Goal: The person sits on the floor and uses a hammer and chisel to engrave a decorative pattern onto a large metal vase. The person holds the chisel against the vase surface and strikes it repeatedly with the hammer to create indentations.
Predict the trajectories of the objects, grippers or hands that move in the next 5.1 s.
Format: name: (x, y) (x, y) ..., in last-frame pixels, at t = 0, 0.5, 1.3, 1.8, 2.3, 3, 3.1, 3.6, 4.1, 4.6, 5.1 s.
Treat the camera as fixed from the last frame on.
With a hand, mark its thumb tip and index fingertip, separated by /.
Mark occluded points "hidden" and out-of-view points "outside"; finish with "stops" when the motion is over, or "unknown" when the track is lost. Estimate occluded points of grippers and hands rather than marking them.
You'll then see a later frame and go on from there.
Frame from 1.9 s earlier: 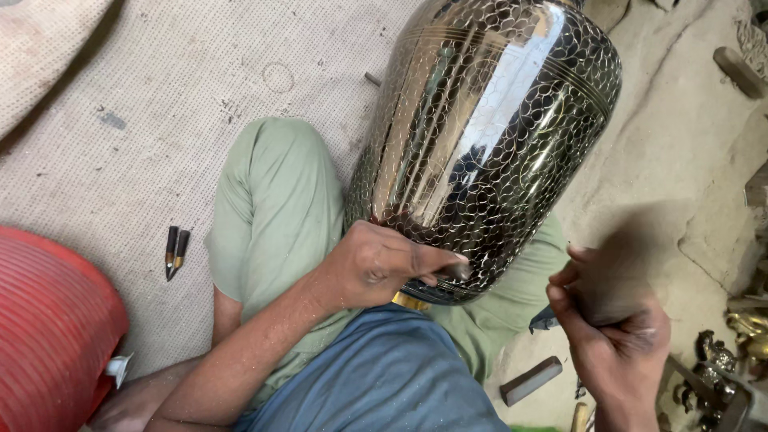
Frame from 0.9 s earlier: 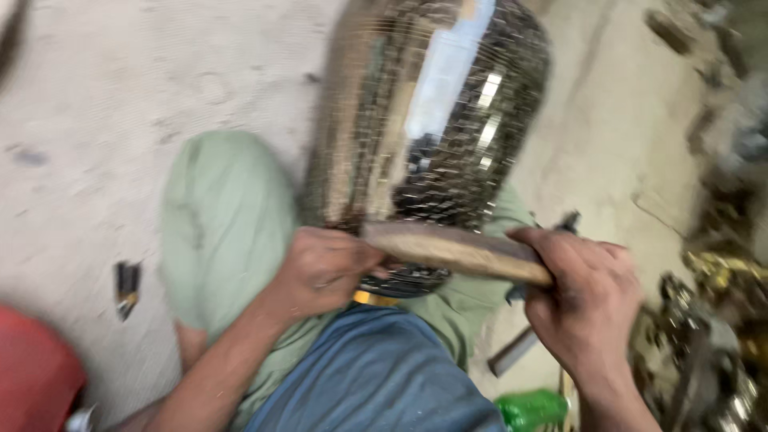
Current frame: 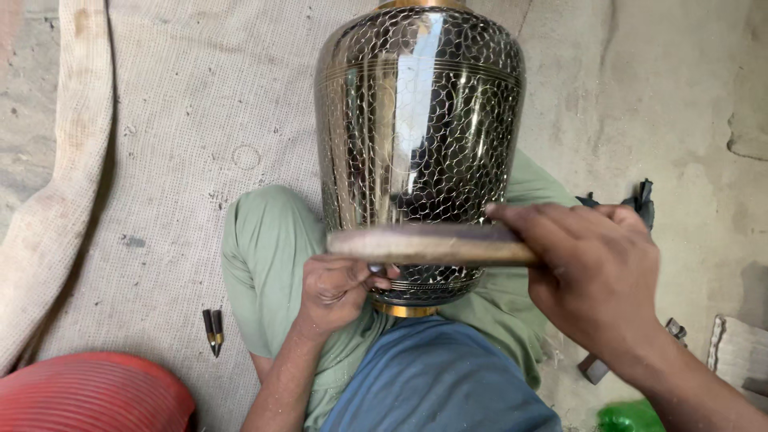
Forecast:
wooden mallet stick: (456, 245) (493, 243) (519, 252) (550, 259) (563, 230) (599, 227) (538, 269) (570, 280) (544, 240) (567, 237) (564, 262)
small metal chisel: (376, 269) (361, 262) (479, 270) (474, 277) (481, 270) (482, 271) (475, 278) (484, 274) (477, 270) (482, 272) (483, 277)
left hand: (360, 273)/(377, 275) (372, 274)/(376, 263) (456, 282)/(495, 258) (453, 282)/(484, 262) (461, 283)/(488, 264) (447, 284)/(482, 265) (446, 285)/(483, 265) (440, 285)/(478, 271) (438, 284)/(485, 258) (434, 284)/(484, 265) (437, 284)/(484, 271)
right hand: (530, 248)/(499, 207) (554, 275)/(546, 241) (551, 284)/(558, 248) (596, 269)/(598, 249) (572, 264)/(584, 238) (572, 280)/(580, 255) (580, 286)/(586, 262) (585, 312)/(593, 286) (563, 275)/(574, 242) (548, 263)/(559, 241) (562, 290)/(571, 265)

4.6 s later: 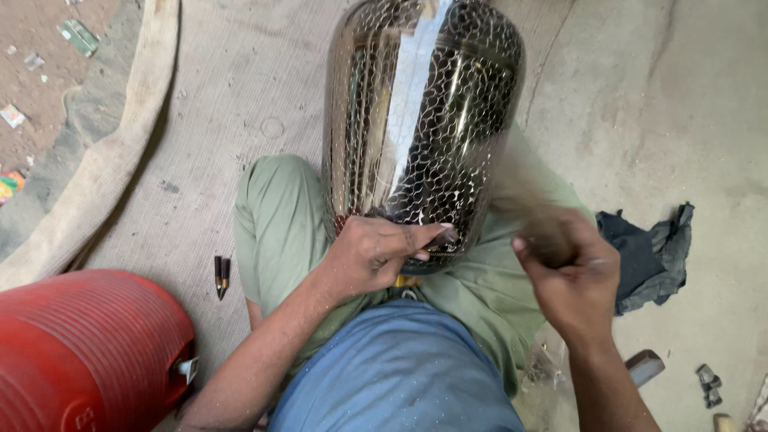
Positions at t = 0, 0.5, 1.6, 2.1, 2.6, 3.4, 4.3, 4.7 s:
wooden mallet stick: (536, 218) (531, 244) (609, 189) (487, 238) (515, 228) (564, 165) (498, 230) (499, 249)
small metal chisel: (442, 238) (442, 243) (432, 235) (419, 243) (415, 232) (410, 231) stops
left hand: (398, 246)/(441, 229) (400, 245)/(441, 235) (394, 242)/(426, 228) (397, 246)/(428, 227) (383, 243)/(411, 229) (375, 243)/(401, 227) (375, 242)/(403, 223) (374, 248)/(404, 222)
right hand: (516, 243)/(528, 222) (526, 272)/(536, 247) (512, 238)/(524, 215) (515, 255)/(514, 235) (523, 264)/(525, 250) (487, 220)/(489, 197) (511, 255)/(504, 230) (522, 275)/(521, 239)

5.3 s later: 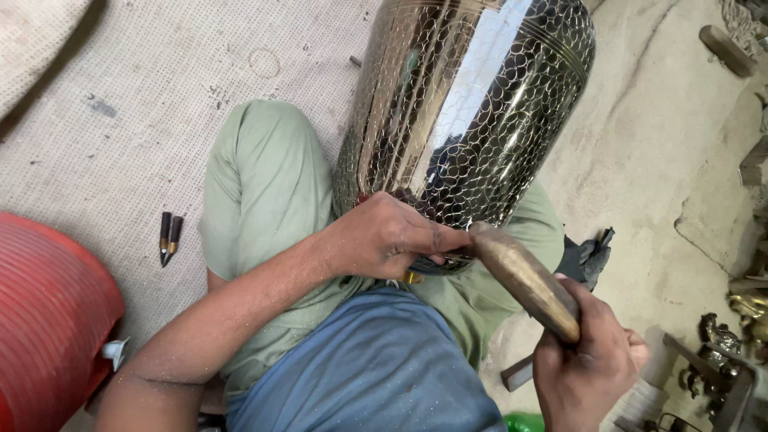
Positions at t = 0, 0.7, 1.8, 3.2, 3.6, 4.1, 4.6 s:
wooden mallet stick: (532, 286) (638, 233) (553, 226) (540, 321) (509, 260) (502, 253) (530, 255)
small metal chisel: (461, 250) (455, 235) (464, 242) (429, 250) (387, 158) (469, 235) (480, 240)
left hand: (412, 250)/(477, 241) (417, 243)/(463, 225) (411, 244)/(469, 229) (390, 243)/(433, 243) (393, 197)/(397, 148) (437, 233)/(486, 228) (441, 233)/(492, 235)
right hand: (546, 313)/(564, 288) (558, 267)/(574, 246) (550, 239)/(563, 218) (568, 337)/(587, 294) (487, 301)/(508, 285) (494, 288)/(518, 267) (542, 292)/(564, 262)

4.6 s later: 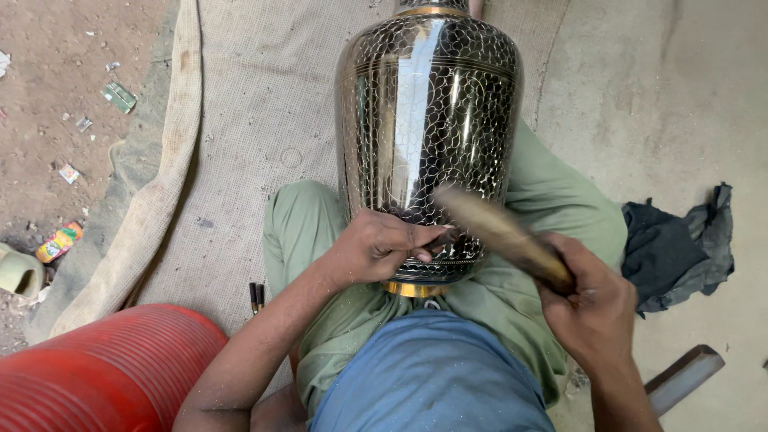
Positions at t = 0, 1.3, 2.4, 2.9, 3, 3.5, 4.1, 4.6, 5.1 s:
wooden mallet stick: (510, 240) (583, 213) (493, 219) (520, 209) (497, 230) (594, 145) (514, 170) (473, 216) (641, 118)
small metal chisel: (440, 239) (444, 240) (431, 231) (441, 222) (431, 232) (427, 209) (427, 208) (400, 220) (298, 190)
left hand: (407, 243)/(445, 231) (411, 242)/(451, 231) (415, 231)/(443, 217) (408, 233)/(440, 218) (408, 230)/(438, 217) (408, 217)/(434, 199) (416, 220)/(431, 208) (397, 224)/(411, 214) (317, 202)/(301, 160)
right hand: (536, 274)/(545, 238) (518, 259)/(533, 236) (519, 236)/(530, 207) (533, 251)/(536, 220) (540, 255)/(538, 224) (524, 211)/(539, 181) (521, 218)/(522, 186) (534, 260)/(537, 212) (634, 105)/(613, 112)

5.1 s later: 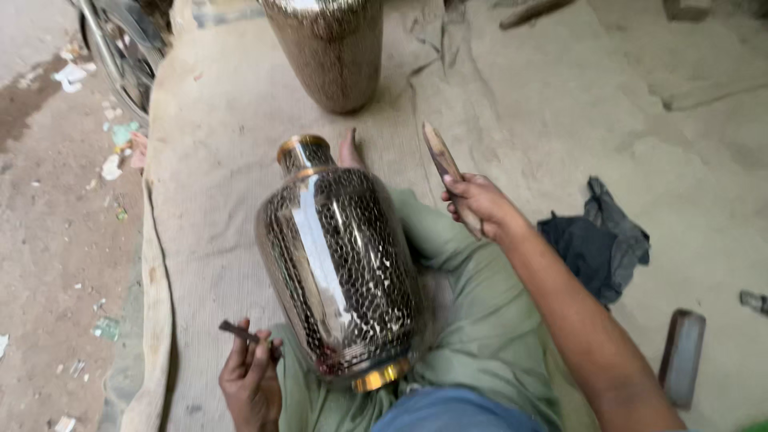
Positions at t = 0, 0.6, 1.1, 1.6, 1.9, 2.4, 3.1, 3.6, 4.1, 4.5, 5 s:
wooden mallet stick: (452, 180) (485, 278) (458, 296) (431, 276) (446, 233) (433, 266) (450, 254) (425, 176) (353, 203) (358, 221) (369, 226)
small metal chisel: (246, 335) (264, 301) (310, 262) (370, 270) (371, 267) (372, 270) (340, 264) (338, 268) (329, 271) stops
left hand: (263, 337)/(243, 311) (288, 315)/(268, 287) (330, 278)/(313, 249) (366, 290)/(372, 260) (368, 291)/(375, 258) (366, 289)/(375, 261) (354, 274)/(353, 256) (346, 280)/(334, 252) (338, 280)/(322, 253) stops
right hand: (439, 176)/(439, 183) (462, 314)/(466, 280) (443, 328)/(440, 300) (437, 316)/(441, 279) (437, 280)/(436, 248) (458, 286)/(450, 255) (462, 287)/(458, 262) (416, 225)/(412, 193) (398, 212)/(372, 203) (400, 217)/(365, 205) (397, 219)/(367, 210)

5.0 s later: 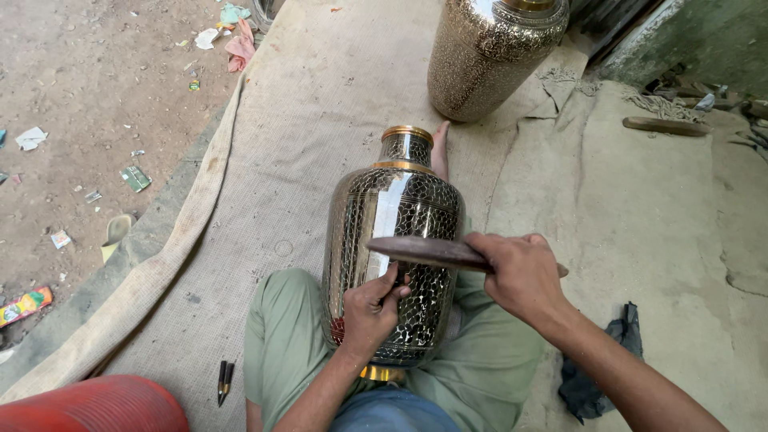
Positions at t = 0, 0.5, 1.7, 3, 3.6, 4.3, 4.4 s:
wooden mallet stick: (458, 256) (443, 235) (457, 249) (451, 207) (434, 238) (431, 213) (440, 244)
right hand: (486, 264)/(465, 242) (468, 251)/(460, 228) (479, 258)/(469, 234) (465, 247)/(457, 215) (462, 247)/(443, 220) (464, 255)/(449, 226) (465, 256)/(449, 229)

